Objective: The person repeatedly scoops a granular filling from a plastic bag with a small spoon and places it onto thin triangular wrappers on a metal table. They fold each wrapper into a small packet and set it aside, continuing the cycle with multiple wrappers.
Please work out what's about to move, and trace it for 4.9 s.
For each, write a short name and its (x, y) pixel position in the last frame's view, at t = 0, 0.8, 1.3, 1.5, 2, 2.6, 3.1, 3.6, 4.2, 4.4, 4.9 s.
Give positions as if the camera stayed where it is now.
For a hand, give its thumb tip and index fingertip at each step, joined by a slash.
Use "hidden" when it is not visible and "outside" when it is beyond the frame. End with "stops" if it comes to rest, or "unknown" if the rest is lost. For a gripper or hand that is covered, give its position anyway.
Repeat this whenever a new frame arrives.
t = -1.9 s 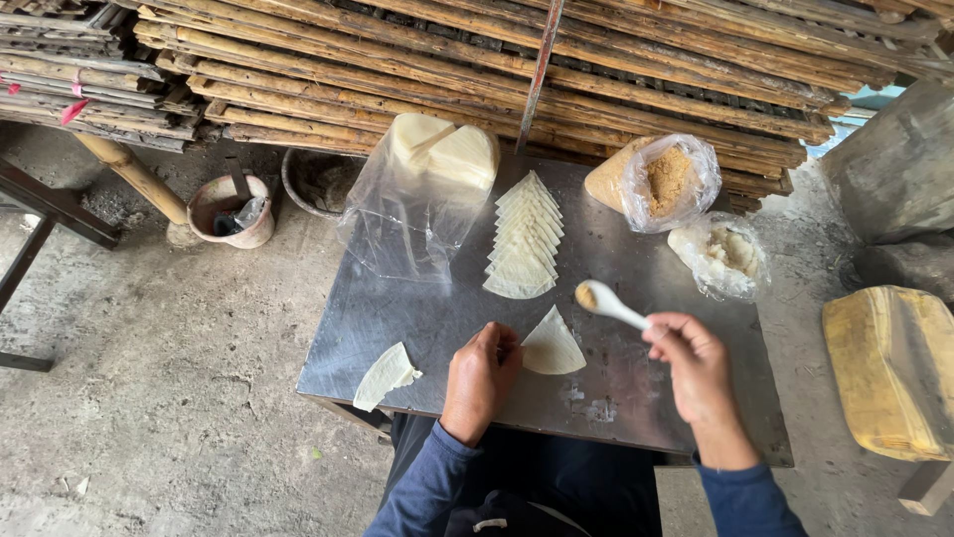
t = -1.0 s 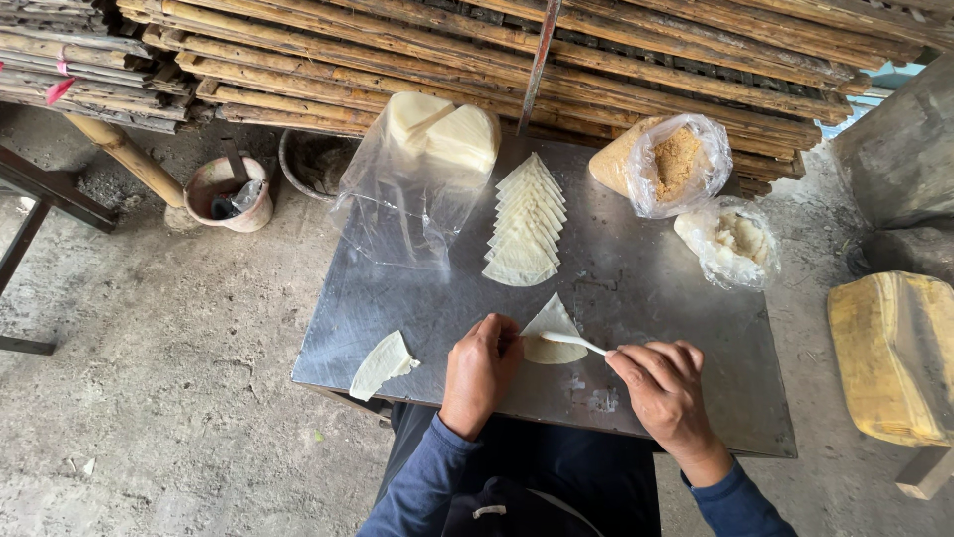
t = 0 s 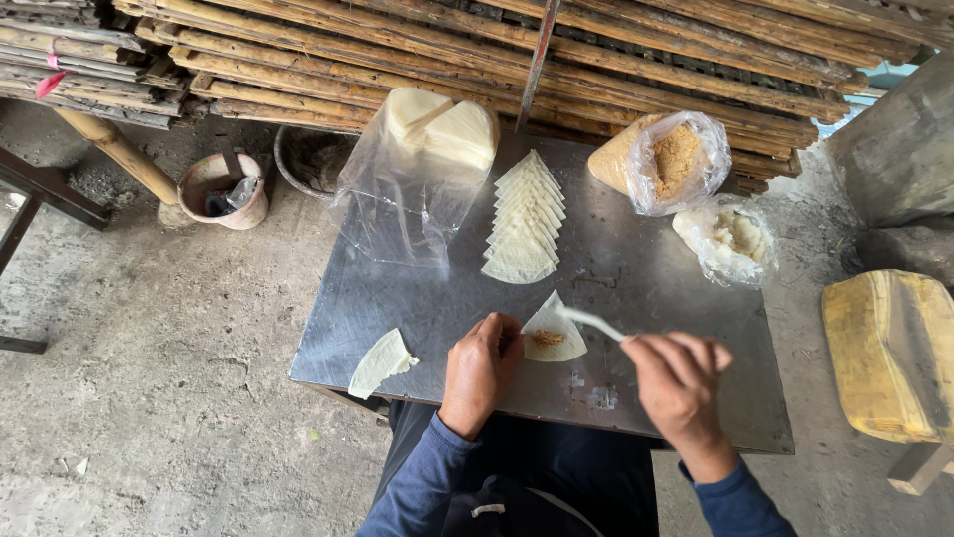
small white spoon: (589, 319) (667, 178) stops
left hand: (517, 337)/(512, 328) (535, 338)/(528, 319) (535, 340)/(540, 319) (535, 343)/(537, 321) (539, 348)/(544, 339) (541, 350)/(544, 336) (545, 350)/(546, 333) (544, 351)/(548, 331) (541, 346)/(546, 331) (541, 333)/(544, 324) (545, 324)/(540, 314)
right hand: (627, 349)/(625, 338) (591, 355)/(589, 337) (582, 347)/(580, 340) (581, 355)/(583, 339) (582, 349)/(578, 339) (566, 339)/(559, 327) (559, 357)/(556, 340) (560, 360)/(560, 340) (564, 346)/(563, 331) (563, 338)/(562, 333) (561, 338)/(559, 329)

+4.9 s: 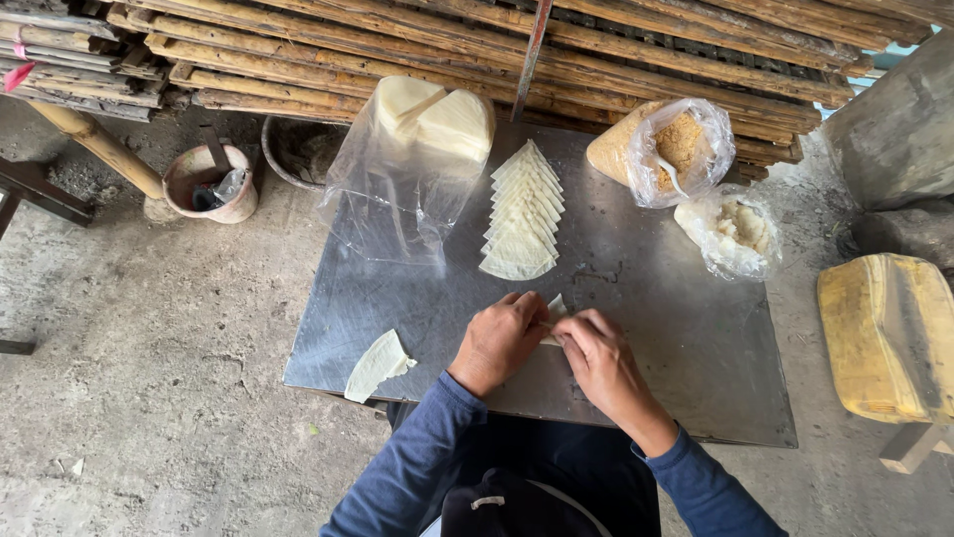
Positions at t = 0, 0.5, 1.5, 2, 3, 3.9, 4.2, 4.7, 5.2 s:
thin triangular wrapper: (553, 319) (553, 316) (552, 308) (549, 308) (548, 302) (552, 280) (546, 446) hidden hidden
left hand: (545, 325)/(539, 314) (542, 339)/(543, 329) (540, 321)/(539, 315) (541, 316)/(537, 311) (528, 311)/(534, 298) (518, 294)/(516, 282) (504, 280)/(498, 271) (501, 267)/(489, 262) (503, 259)/(494, 250)
right hand: (562, 338)/(560, 329) (555, 341)/(557, 333) (550, 333)/(556, 324) (555, 330)/(556, 320) (562, 332)/(558, 301) (557, 286)/(560, 274) (564, 446)/(556, 437) (558, 400)/(559, 386) (577, 437)/(562, 410)

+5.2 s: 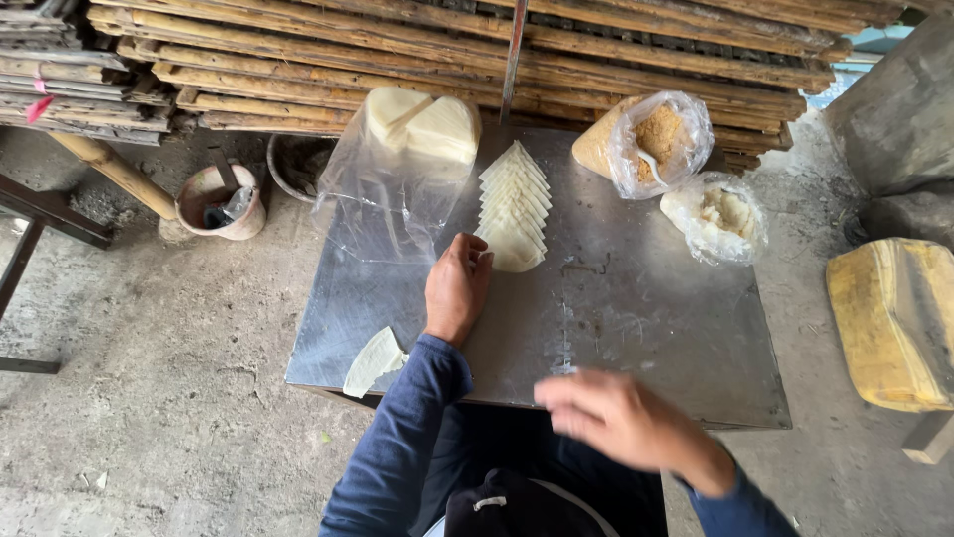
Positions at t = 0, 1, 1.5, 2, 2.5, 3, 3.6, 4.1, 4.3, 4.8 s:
small white spoon: (650, 164) (650, 164) (650, 164) (641, 166) (668, 144) (660, 156) (681, 169) (554, 318) (549, 318) (543, 320)
thin triangular wrapper: (513, 249) (564, 247) (535, 312) stops
left hand: (487, 256)/(478, 247) (498, 273)/(497, 267) (512, 316)/(501, 303) (513, 319)/(501, 306) (512, 319)/(501, 306) (512, 318)/(502, 305) (508, 320)/(496, 307) (502, 318)/(491, 304) stops
right hand: (557, 422)/(543, 397) (564, 266)/(563, 260) (520, 348)/(524, 325) (651, 192)/(652, 170) (679, 159)/(682, 156) (688, 165)/(681, 162) (718, 193)/(713, 185) (600, 324)/(591, 319) (599, 329)/(592, 318) (591, 336)/(583, 324)

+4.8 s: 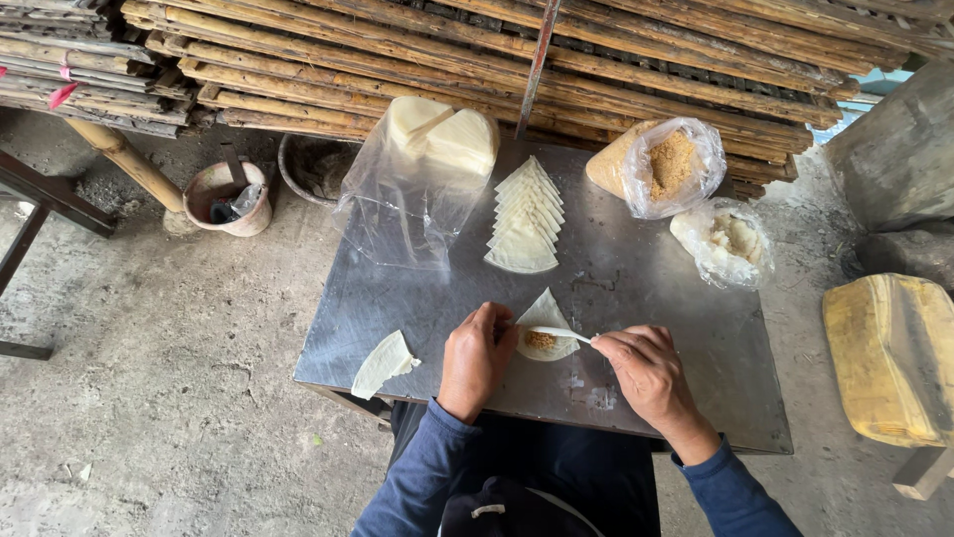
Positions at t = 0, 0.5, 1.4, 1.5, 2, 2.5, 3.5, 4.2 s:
small white spoon: (560, 333) (652, 247) (670, 175) stops
thin triangular wrapper: (546, 331) (546, 331) (545, 326) (547, 327) (546, 326) (541, 315) (540, 317) (543, 309)
left hand: (515, 328)/(505, 315) (515, 323)/(508, 318) (522, 333)/(520, 321) (526, 336)/(525, 323) (528, 340)/(527, 327) (534, 340)/(535, 329) (535, 348)/(537, 329) (533, 319)/(532, 312)
right hand: (605, 351)/(598, 338) (704, 280)/(699, 272) (576, 347)/(572, 335) (576, 346)/(572, 336) (572, 332)/(567, 320) (549, 345)/(546, 331) (549, 348)/(545, 330) (553, 322)/(551, 316)

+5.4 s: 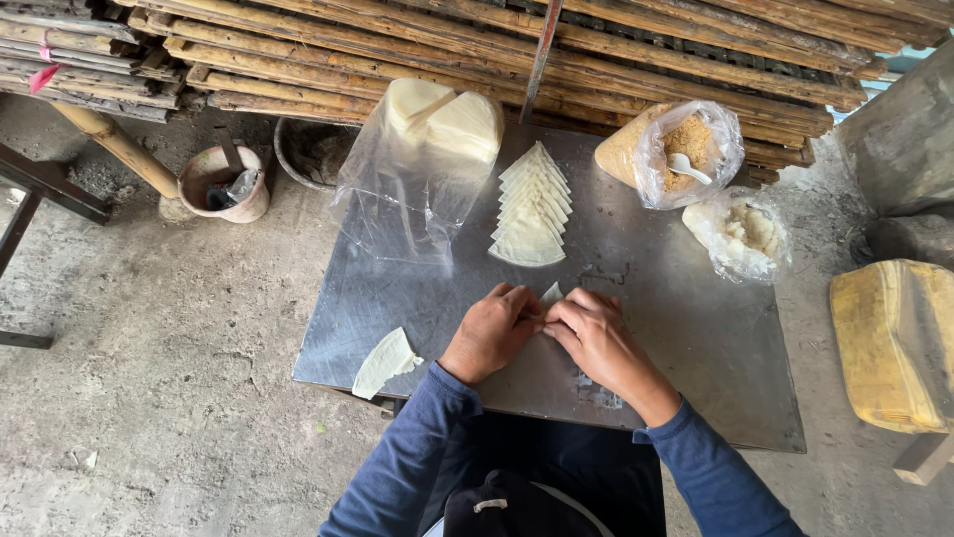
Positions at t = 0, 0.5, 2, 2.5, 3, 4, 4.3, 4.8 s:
left hand: (539, 321)/(534, 312) (539, 311)/(537, 305) (538, 298)/(538, 291) (529, 308)/(532, 286) (526, 299)/(526, 281) (494, 245)/(486, 243) (496, 249)/(488, 249) (491, 253)/(487, 250)
right hand: (547, 328)/(551, 320) (549, 319)/(553, 313) (557, 308)/(555, 297) (547, 321)/(556, 282) (556, 314)/(559, 289) (556, 403)/(559, 397) (542, 509)/(524, 479) (521, 285)/(523, 263)

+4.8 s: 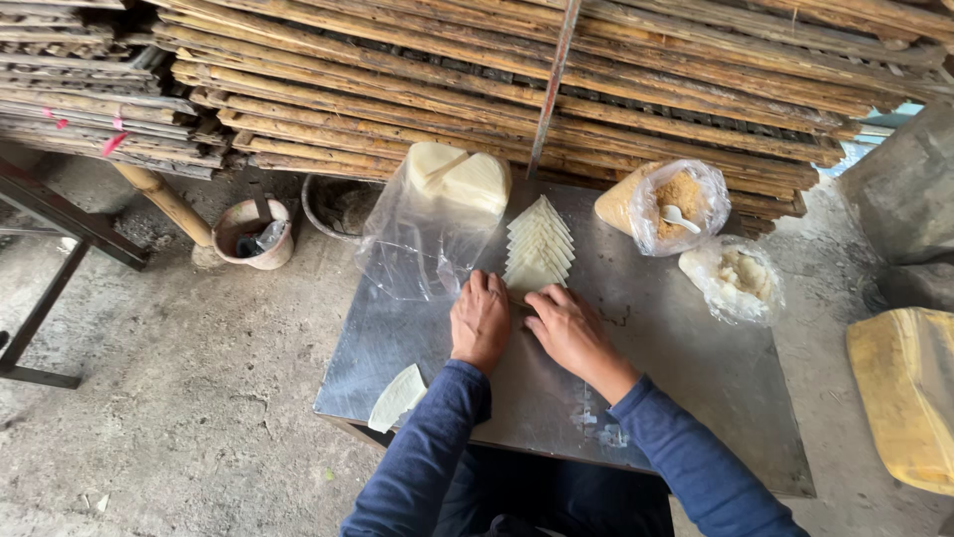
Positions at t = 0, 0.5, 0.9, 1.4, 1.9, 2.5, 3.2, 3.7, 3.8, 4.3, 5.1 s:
small white spoon: (678, 218) (678, 218) (678, 218) (678, 218) (678, 218) (678, 218) (673, 211) (673, 215) (676, 214) (695, 229) (575, 357)
thin triangular wrapper: (532, 279) (528, 266) (527, 272) (535, 273) (620, 265) (561, 343) (566, 359) stops
left hand: (500, 289)/(495, 287) (515, 281)/(504, 280) (507, 288)/(499, 272) (514, 287)/(510, 281) (516, 287)/(513, 285) (538, 352)/(527, 341) stops
right hand: (527, 319)/(529, 299) (527, 298)/(530, 291) (529, 291)/(530, 286) (542, 276)/(545, 273) (627, 248)/(628, 243) (551, 384)/(545, 365) (689, 223)/(692, 217) (693, 230)/(691, 227) (701, 229)/(699, 227) (726, 258)/(722, 254) (624, 381)/(617, 364)

